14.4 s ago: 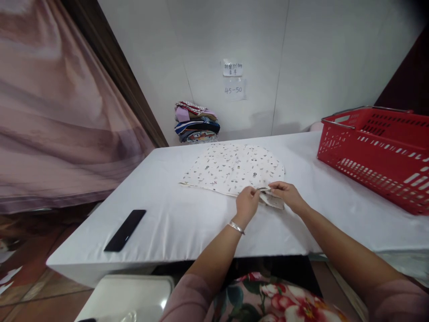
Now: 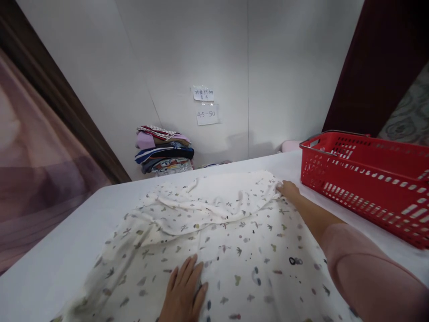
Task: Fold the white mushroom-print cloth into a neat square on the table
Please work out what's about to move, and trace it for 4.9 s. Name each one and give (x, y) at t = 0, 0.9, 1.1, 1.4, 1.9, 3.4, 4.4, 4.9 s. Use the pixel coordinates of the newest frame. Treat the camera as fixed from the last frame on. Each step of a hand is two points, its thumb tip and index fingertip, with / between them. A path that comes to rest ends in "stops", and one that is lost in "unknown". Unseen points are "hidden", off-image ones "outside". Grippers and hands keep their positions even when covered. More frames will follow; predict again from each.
white mushroom-print cloth: (214, 246) (216, 261) (221, 258) (218, 259) (215, 257) (221, 305) (226, 298) (226, 296)
left hand: (200, 287)/(204, 265) (227, 277)/(243, 269) (227, 290)/(228, 280) (228, 303)/(226, 290) (213, 288)/(224, 282) outside outside/(238, 312) outside/(228, 309)
right hand: (278, 188)/(281, 186) outside outside (252, 265)/(249, 260) (226, 247)/(233, 250) outside outside outside

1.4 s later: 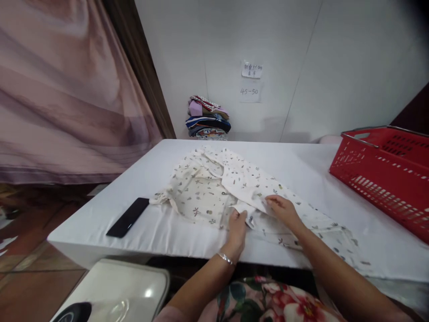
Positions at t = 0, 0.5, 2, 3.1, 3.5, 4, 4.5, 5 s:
white mushroom-print cloth: (245, 192) (242, 193) (250, 202) (252, 201) (253, 200) (250, 198) (263, 202) (265, 202)
left hand: (249, 212)/(248, 208) (239, 205)/(245, 207) (254, 221)/(257, 218) (257, 227)/(257, 212) (257, 231)/(252, 207) (254, 217)/(257, 208) (251, 178)/(255, 171) (252, 172)/(254, 163)
right hand: (267, 202)/(265, 201) (250, 190)/(254, 194) (260, 225)/(257, 224) (265, 230)/(258, 226) (264, 233)/(257, 226) (299, 208)/(296, 204) (347, 176)/(347, 173) (381, 165)/(383, 160)

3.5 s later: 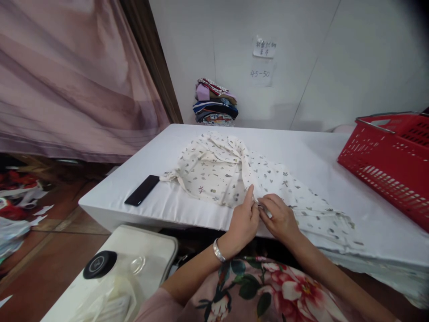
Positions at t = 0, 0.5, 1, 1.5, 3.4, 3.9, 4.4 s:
white mushroom-print cloth: (253, 179) (251, 177) (263, 183) (265, 183) (270, 187) (269, 183) (282, 180)
left hand: (255, 207)/(252, 186) (254, 195)/(257, 188) (254, 162)/(258, 154) (255, 156)/(258, 148) (250, 157)/(253, 150) (244, 148)/(246, 148) (246, 134)/(241, 141)
right hand: (261, 208)/(256, 202) (297, 187)/(295, 184) (349, 156)/(350, 154) (385, 143)/(390, 140) unknown

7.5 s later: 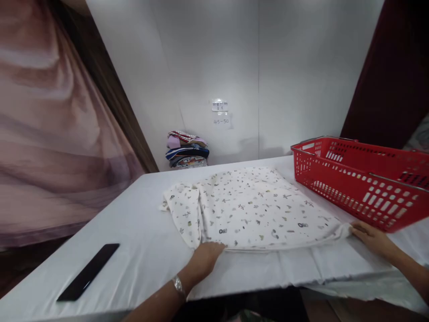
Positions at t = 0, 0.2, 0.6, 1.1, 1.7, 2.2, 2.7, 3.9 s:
white mushroom-print cloth: (249, 207) (248, 210) (247, 209) (246, 212) (242, 214) (238, 215) (240, 215) (226, 218)
left hand: (218, 254)/(224, 252) (216, 253)/(223, 248) (222, 247)/(221, 251) (213, 252)/(215, 249) (194, 234)/(199, 234) (186, 257)/(190, 245) (172, 234)/(173, 231) (135, 248)/(133, 249)
right hand: (348, 226)/(347, 229) (344, 225)/(338, 223) (242, 255)/(231, 243) (229, 250)/(227, 252) (228, 254)/(230, 258) (229, 260)/(229, 260) (229, 264)/(230, 262) unknown

